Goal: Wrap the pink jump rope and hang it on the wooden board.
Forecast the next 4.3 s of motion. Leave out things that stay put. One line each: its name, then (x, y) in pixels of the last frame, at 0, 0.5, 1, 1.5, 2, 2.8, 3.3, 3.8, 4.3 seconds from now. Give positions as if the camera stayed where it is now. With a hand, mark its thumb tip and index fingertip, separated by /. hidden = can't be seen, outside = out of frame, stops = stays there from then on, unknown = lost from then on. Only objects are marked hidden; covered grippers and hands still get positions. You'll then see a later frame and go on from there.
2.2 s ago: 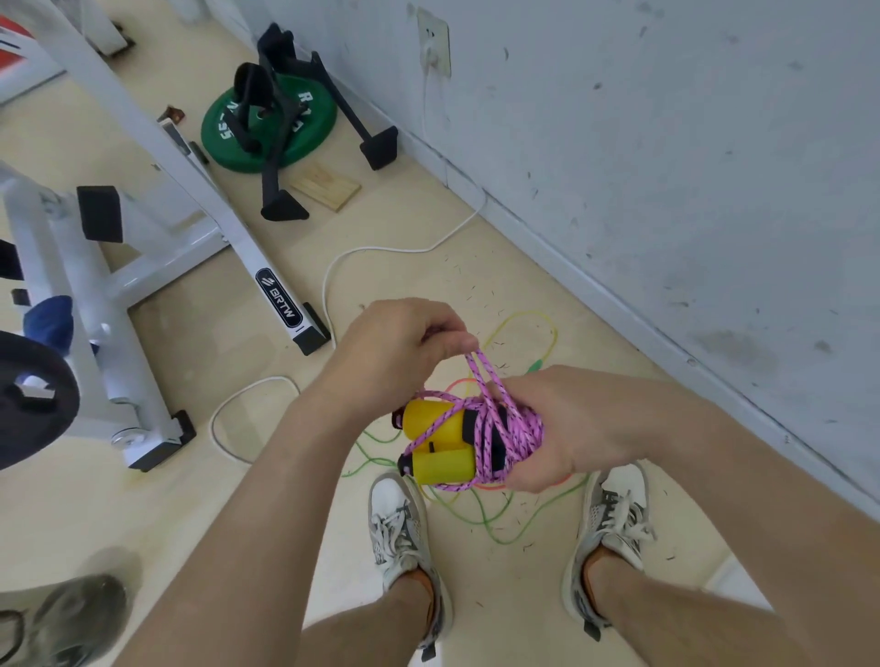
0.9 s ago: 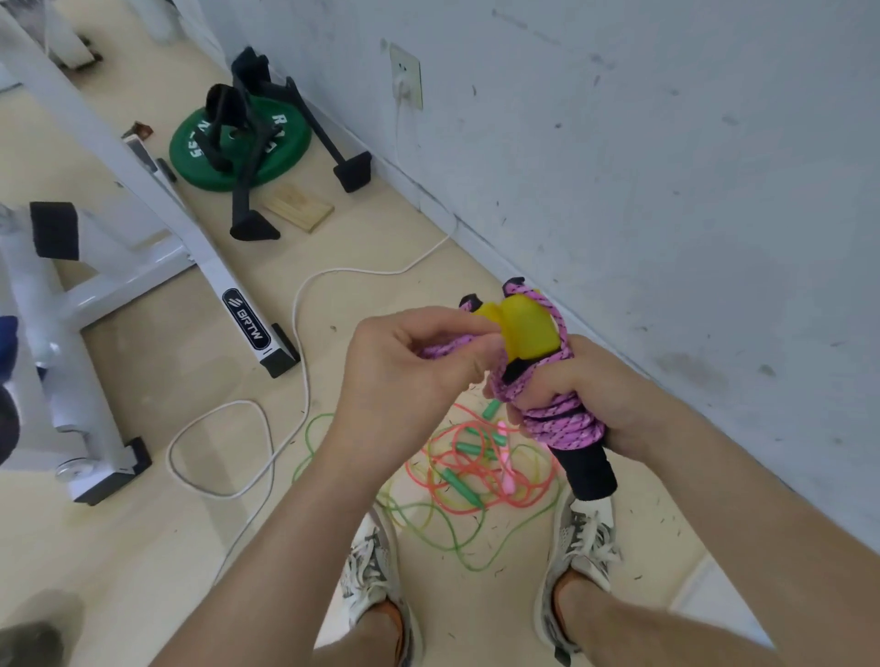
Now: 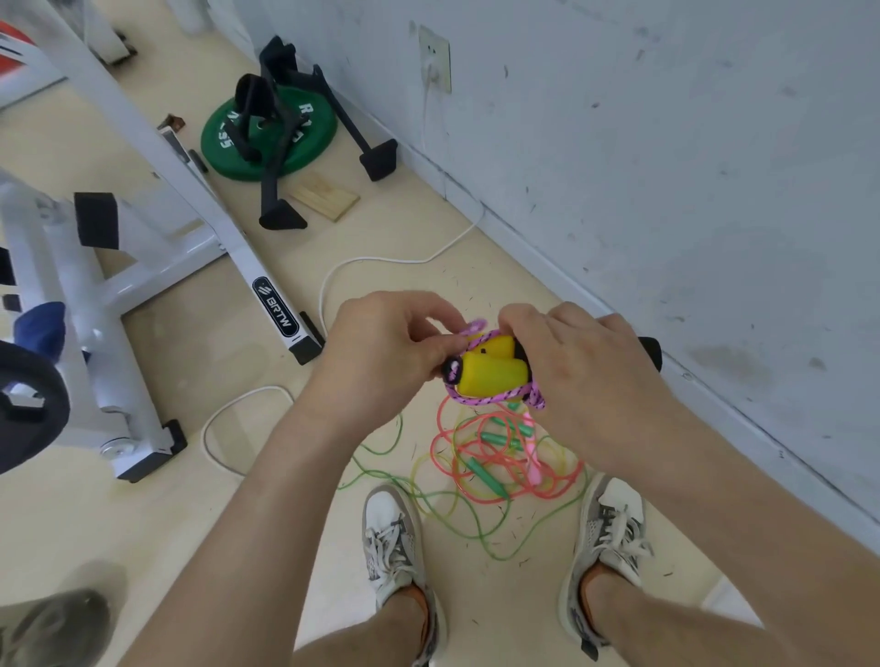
pink jump rope with yellow and black handles: (520, 369) (507, 388) (484, 425) (498, 411) (484, 421) (503, 379) (530, 437) (525, 420) (488, 433)
left hand: (461, 336)/(463, 332) (459, 341)/(474, 341) (472, 393)/(460, 392) (466, 390)/(480, 386) (462, 389)/(448, 408) (448, 338)/(443, 347) (453, 340)/(453, 336) (476, 323)/(476, 327) (456, 301)/(460, 303)
right hand: (547, 394)/(511, 331) (546, 394)/(512, 364) (539, 408)/(499, 390) (543, 406)/(507, 375) (534, 409)/(498, 386) (521, 418)/(506, 351) (480, 434)/(478, 349) (499, 350)/(501, 346) (474, 360)/(478, 352)

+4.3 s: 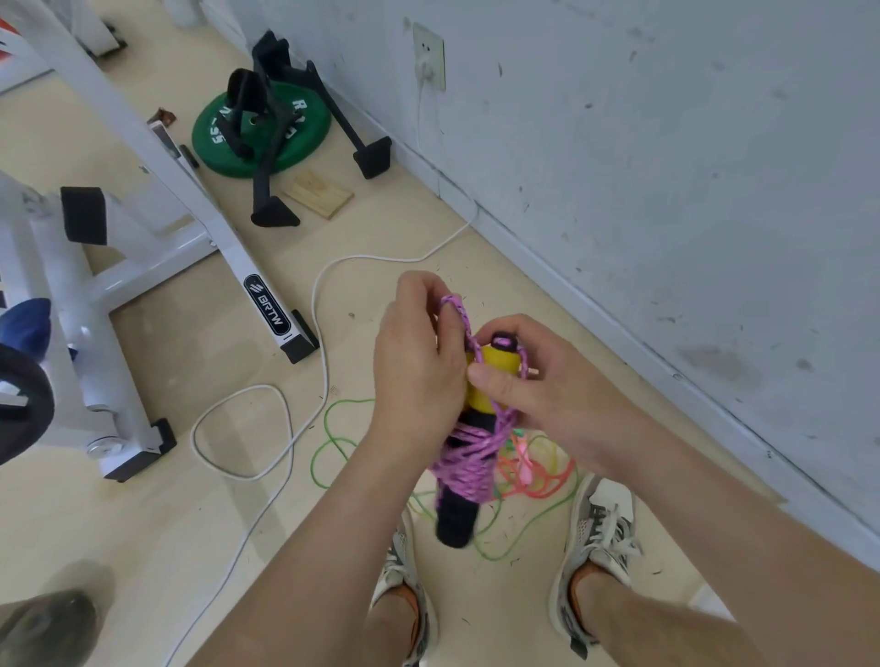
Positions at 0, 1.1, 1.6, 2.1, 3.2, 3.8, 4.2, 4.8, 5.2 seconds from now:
pink jump rope with yellow and black handles: (478, 433) (512, 399) (521, 393) (566, 436) hidden hidden hidden hidden hidden
left hand: (447, 301)/(452, 303) (452, 360)/(470, 330) (525, 326)/(515, 338) (527, 420)/(528, 425) unknown
right hand: (464, 360)/(470, 352) (528, 310)/(495, 315) (542, 294)/(536, 298) (536, 317)/(529, 339) unknown

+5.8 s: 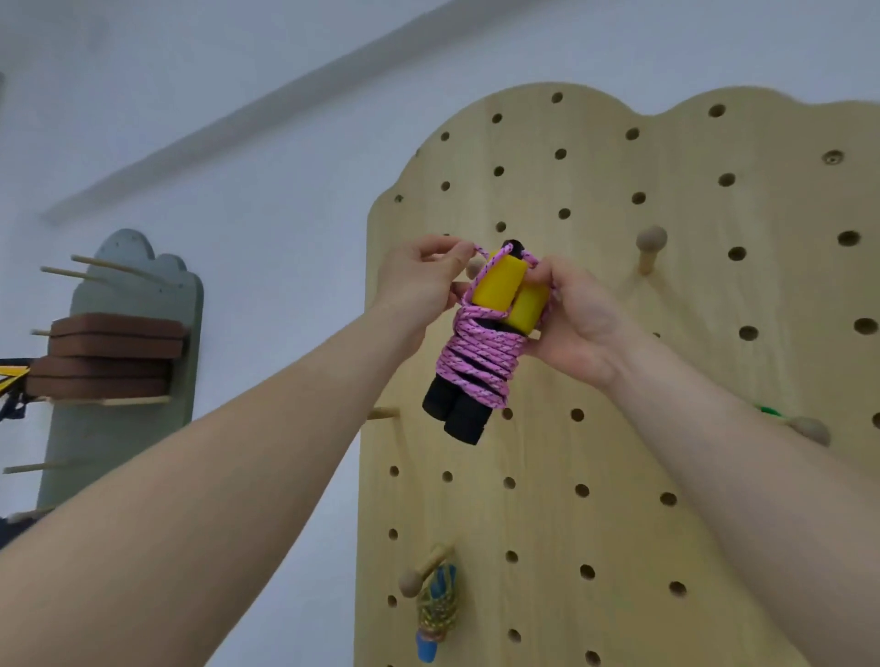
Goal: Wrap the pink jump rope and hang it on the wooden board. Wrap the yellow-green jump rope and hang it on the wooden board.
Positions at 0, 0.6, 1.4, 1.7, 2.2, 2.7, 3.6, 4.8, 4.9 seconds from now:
pink jump rope with yellow and black handles: (484, 347) (493, 356) (498, 373) (506, 388) hidden hidden hidden hidden hidden
left hand: (465, 246)/(471, 248) (481, 285)/(482, 285) (473, 365)/(472, 354) (459, 541)/(464, 596) outside unknown
right hand: (521, 281)/(495, 264) (523, 289)/(519, 294) (514, 364)/(503, 332) (471, 575)/(461, 599) outside unknown

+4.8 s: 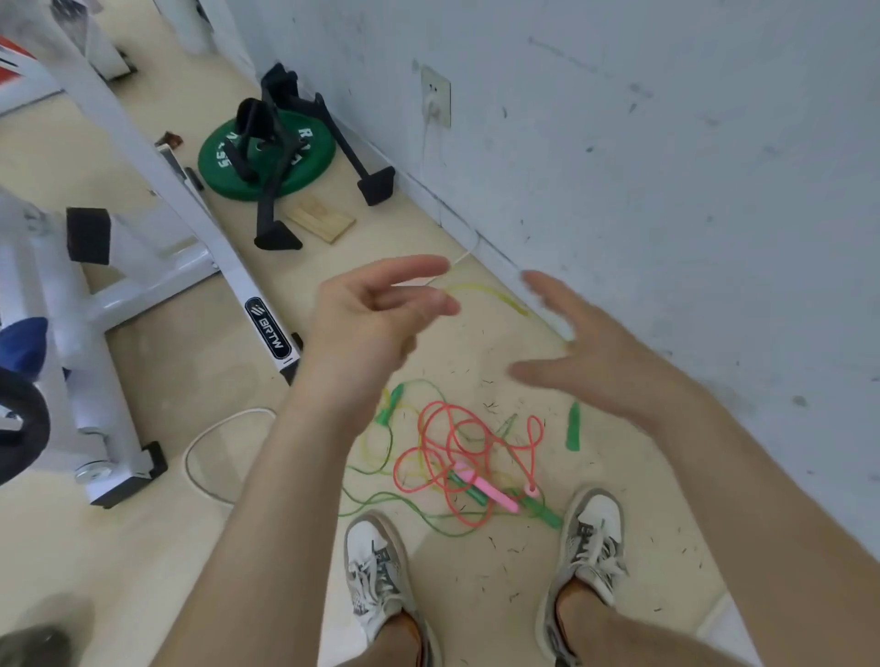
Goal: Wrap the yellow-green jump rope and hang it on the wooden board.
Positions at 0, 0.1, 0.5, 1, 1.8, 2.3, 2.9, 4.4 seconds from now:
yellow-green jump rope with green handles: (461, 292) (475, 368) (453, 374) (481, 419) (535, 299) (595, 296) (426, 388) hidden
left hand: (434, 300)/(447, 272) (476, 302)/(491, 280) (455, 278)/(433, 258) (460, 293)/(475, 327) (507, 345)/(503, 367) (432, 478)/(417, 501) (375, 247)/(394, 253) unknown
right hand: (506, 369)/(512, 277) (426, 426)/(406, 357) (463, 316)/(445, 351) (525, 301)/(496, 335) (518, 270)/(518, 325) (692, 206)/(662, 237) (461, 337)/(447, 372) unknown

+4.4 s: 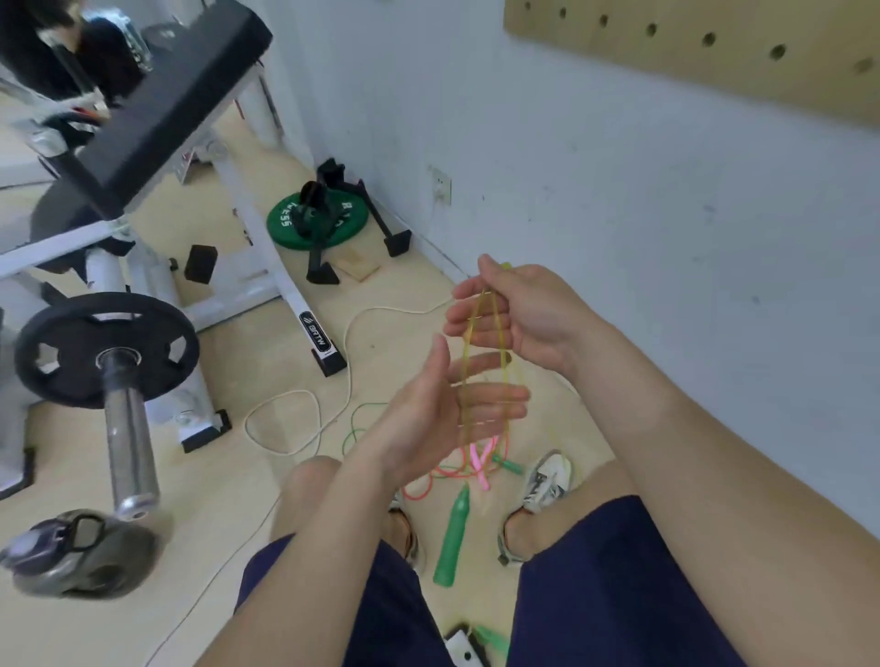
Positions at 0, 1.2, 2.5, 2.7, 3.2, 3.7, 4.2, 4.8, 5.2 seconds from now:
yellow-green jump rope with green handles: (472, 385) (424, 362) (464, 329) (475, 355) (458, 354) (442, 343) (444, 340) (438, 344) (456, 311)
left hand: (452, 338)/(506, 367) (388, 338)/(418, 359) (462, 344)/(465, 337) (475, 358)/(466, 383) (417, 292)/(423, 301) (407, 294)/(417, 294) (425, 295)/(427, 303) (414, 295)/(414, 304) (419, 285)/(419, 304)
right hand: (478, 257)/(456, 296) (522, 345)/(511, 364) (471, 282)/(461, 293) (506, 270)/(491, 276) (431, 328)/(423, 333) (427, 341)/(425, 354) (425, 346)/(440, 350) (434, 365)/(432, 355) (445, 333)/(462, 326)

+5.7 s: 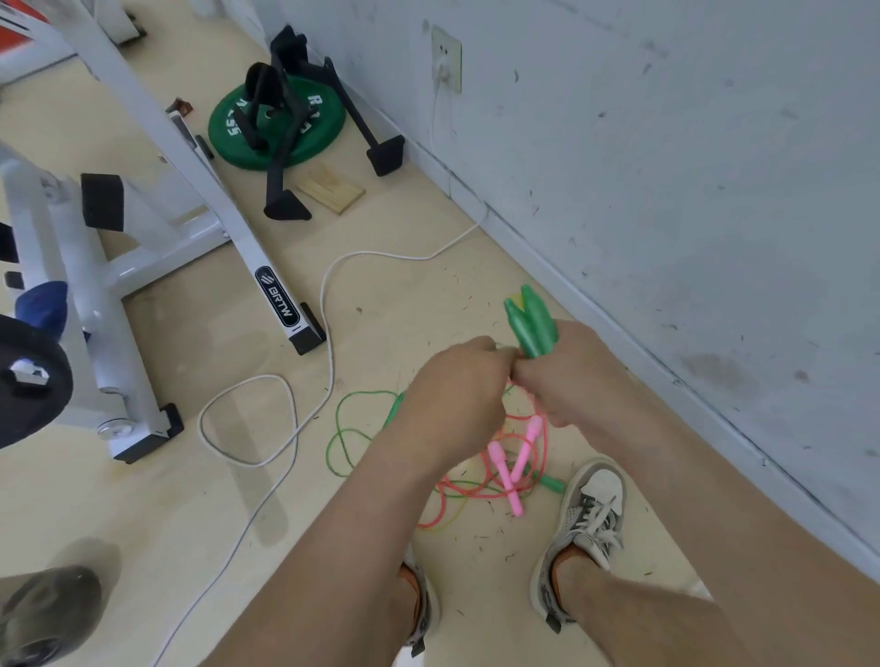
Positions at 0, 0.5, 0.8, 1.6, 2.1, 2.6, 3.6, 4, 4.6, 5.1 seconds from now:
yellow-green jump rope with green handles: (533, 330) (514, 391) (476, 442) (537, 344) (509, 414) (498, 418) (513, 421) (504, 407) (479, 401) (531, 315)
left hand: (479, 378)/(502, 369) (509, 387)/(514, 379) (504, 425)/(498, 408) (514, 367)/(512, 376) (511, 396)/(510, 387) (508, 384)/(502, 386) (536, 399)/(527, 396) (512, 398)/(508, 384) (496, 370)/(483, 375) (501, 351)/(520, 359)
right hand: (515, 373)/(535, 360) (493, 406)/(528, 419) (488, 467)/(525, 477) (519, 376)/(555, 382) (474, 447)/(539, 440) (477, 467)/(528, 463) (529, 439)/(542, 433) (524, 412)/(518, 389) (524, 409)/(488, 392) (550, 393)/(536, 341)

